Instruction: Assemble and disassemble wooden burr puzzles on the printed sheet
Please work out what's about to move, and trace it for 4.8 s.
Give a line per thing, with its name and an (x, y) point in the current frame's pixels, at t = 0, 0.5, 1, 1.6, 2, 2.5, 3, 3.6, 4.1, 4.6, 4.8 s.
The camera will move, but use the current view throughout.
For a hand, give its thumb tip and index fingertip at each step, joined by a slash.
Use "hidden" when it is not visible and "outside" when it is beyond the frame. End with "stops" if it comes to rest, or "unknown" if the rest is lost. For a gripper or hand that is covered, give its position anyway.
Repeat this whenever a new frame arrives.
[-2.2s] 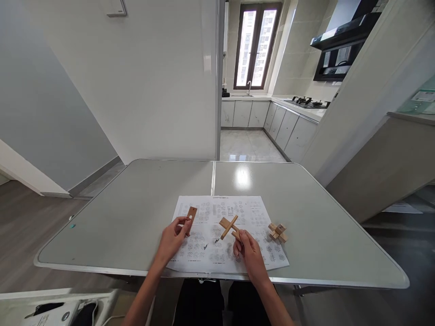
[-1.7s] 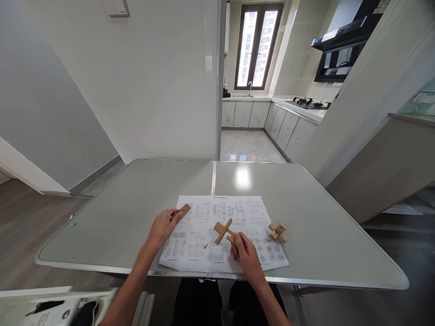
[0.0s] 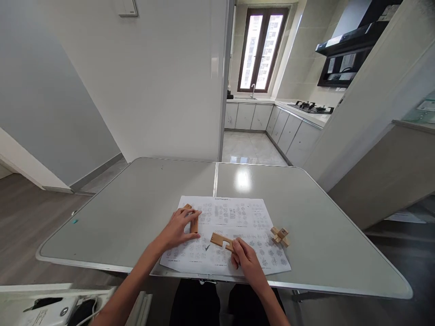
flat brown slotted wooden slat: (194, 223) (192, 215) (192, 215) (189, 216) stops
flat brown notched wooden slat: (223, 242) (222, 241) (209, 226) (194, 221) (191, 221) stops
pale notched wooden block: (280, 236) (280, 236) (280, 236) (280, 236) (280, 236) (278, 232) (263, 236) (236, 254) (229, 255) stops
pale notched wooden block: (280, 236) (280, 236) (280, 236) (280, 236) (280, 236) (278, 232) (263, 236) (235, 251) (228, 253) stops
pale notched wooden block: (280, 236) (280, 236) (280, 236) (280, 236) (280, 236) (278, 232) (263, 236) (235, 251) (228, 253) stops
left hand: (200, 235)/(202, 213) (198, 233)/(205, 220) (206, 232)/(204, 229) (192, 226)/(189, 224) (185, 225)/(182, 223) (189, 230)/(187, 224) (240, 255)/(239, 241) (243, 274)/(238, 239) (234, 277)/(231, 240) (232, 276)/(227, 236) (235, 276)/(230, 232)
right hand: (234, 241)/(236, 256) (233, 240)/(234, 255) (242, 244)/(242, 254) (241, 246)/(242, 256) (260, 249)/(260, 256) (280, 232)/(282, 230) (271, 237)/(269, 234) (246, 249)/(244, 248) (241, 250)/(237, 252) (240, 250)/(236, 256) (241, 252)/(236, 252)

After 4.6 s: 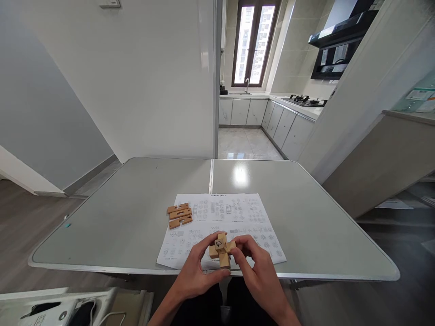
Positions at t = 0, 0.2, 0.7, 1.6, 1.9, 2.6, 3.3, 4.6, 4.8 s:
pale notched wooden block: (223, 251) (223, 249) (221, 245) (222, 245) (226, 249) (225, 259) (225, 263) (181, 236) (181, 241)
pale notched wooden block: (222, 248) (222, 247) (221, 247) (223, 246) (226, 248) (225, 258) (225, 262) (224, 243) (220, 243)
pale notched wooden block: (222, 248) (222, 247) (221, 247) (223, 245) (226, 248) (226, 258) (225, 262) (218, 238) (214, 238)
left hand: (227, 271)/(222, 233) (230, 272)/(224, 229) (228, 258)/(226, 232) (223, 256)/(224, 230) (232, 275)/(223, 224) (234, 284)/(233, 235) (232, 290)/(234, 240) (188, 238)/(182, 224) (186, 245)/(181, 229)
right hand: (233, 246)/(230, 252) (234, 248)/(230, 248) (232, 251)/(227, 244) (232, 255)/(226, 252) (230, 256)/(224, 261) (225, 268)/(214, 266) (231, 274)/(222, 289) (233, 243)/(223, 254) (227, 241)/(221, 256)

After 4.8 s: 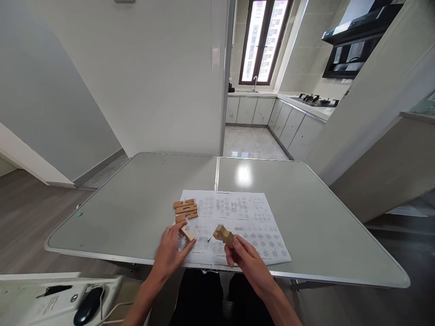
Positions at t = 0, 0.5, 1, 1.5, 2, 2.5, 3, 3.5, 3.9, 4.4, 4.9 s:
pale notched wooden block: (187, 234) (183, 229) (181, 223) stops
pale notched wooden block: (226, 237) (220, 237) (209, 238) (198, 232) (186, 237) (180, 229) stops
pale notched wooden block: (220, 233) (214, 233) (204, 234) (196, 242) (173, 242) (182, 239) (179, 235) stops
left hand: (192, 238)/(187, 223) (190, 230)/(180, 221) (195, 238)/(196, 232) (191, 249)/(191, 254) (166, 246)/(167, 254) (179, 239)/(174, 249) (168, 219)/(163, 227) stops
right hand: (234, 236)/(227, 250) (228, 235)/(221, 249) (217, 237)/(208, 247) (206, 239)/(202, 242) (190, 237)/(187, 236) (207, 238)/(203, 231) (259, 232)/(256, 231) (260, 234)/(257, 234) stops

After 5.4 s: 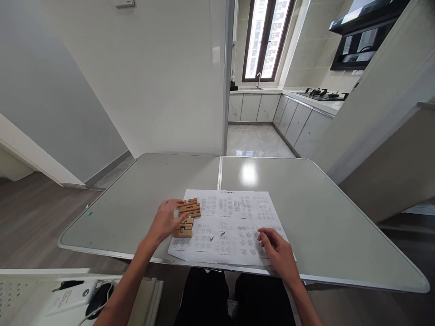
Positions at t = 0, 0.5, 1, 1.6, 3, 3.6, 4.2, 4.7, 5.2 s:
flat brown notched wooden slat: (190, 202) (190, 202) (190, 202) (190, 202) (195, 200) (212, 201) (220, 200) (217, 203) (250, 227)
flat brown slotted wooden slat: (190, 208) (190, 208) (190, 208) (190, 208) (196, 206) (213, 203) (220, 202) (217, 206) (250, 230)
flat brown notched wooden slat: (192, 215) (192, 215) (192, 215) (192, 215) (195, 213) (211, 206) (219, 204) (217, 207) (250, 233)
left hand: (187, 212)/(184, 205) (190, 211)/(190, 196) (188, 204)/(187, 199) (185, 199)/(180, 208) (191, 212)/(195, 200) (209, 209)/(212, 200) (220, 205)/(218, 204) (220, 206)/(216, 203) (255, 236)/(252, 228)

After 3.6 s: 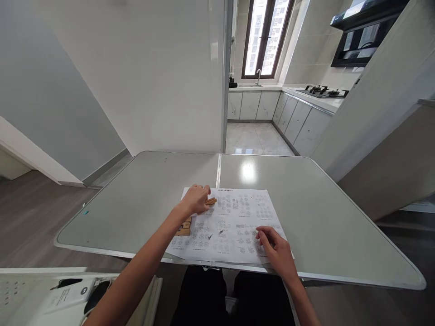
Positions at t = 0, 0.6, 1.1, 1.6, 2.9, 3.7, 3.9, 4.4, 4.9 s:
flat brown notched wooden slat: (210, 200) (218, 199) (215, 201) (248, 226) stops
flat brown slotted wooden slat: (211, 202) (218, 201) (215, 204) (248, 229) (253, 235) (256, 235) (252, 241) (248, 250) (247, 255)
flat brown notched wooden slat: (209, 205) (217, 203) (215, 206) (248, 231) (236, 221) (240, 236) (237, 240) (234, 248) (233, 256)
left hand: (207, 208)/(210, 198) (218, 204)/(216, 203) (217, 204)/(214, 202) (253, 235)/(250, 227) (232, 224)/(232, 228) (233, 232)/(233, 246) (229, 234)/(227, 250) (224, 242)/(222, 261) (224, 248)/(221, 265)
right hand: (260, 232)/(257, 232) (260, 232)/(257, 232) (260, 232)/(257, 232) (260, 232)/(256, 231) (245, 239)/(255, 219) (254, 246)/(257, 224) (252, 255)/(253, 227) (249, 276)/(252, 233) (244, 278)/(251, 239)

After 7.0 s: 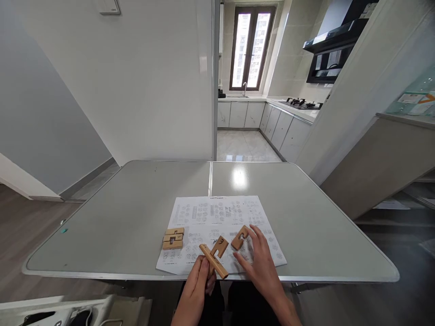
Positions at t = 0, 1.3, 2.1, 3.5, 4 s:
flat brown notched wooden slat: (240, 238) (232, 255) (231, 268) (261, 211) (261, 210)
flat brown slotted wooden slat: (213, 261) (212, 254) (227, 262) (263, 211) (263, 210)
flat brown notched wooden slat: (217, 252) (212, 245) (228, 252) (260, 209) (260, 207)
left hand: (209, 258)/(215, 266) (213, 258)/(219, 272) (226, 273)/(234, 272) (212, 250)/(214, 255) (212, 251)/(214, 256)
right hand: (238, 249)/(245, 228) (237, 272)/(235, 247) (234, 279)/(235, 252) (256, 215)/(266, 209) (257, 212)/(268, 207)

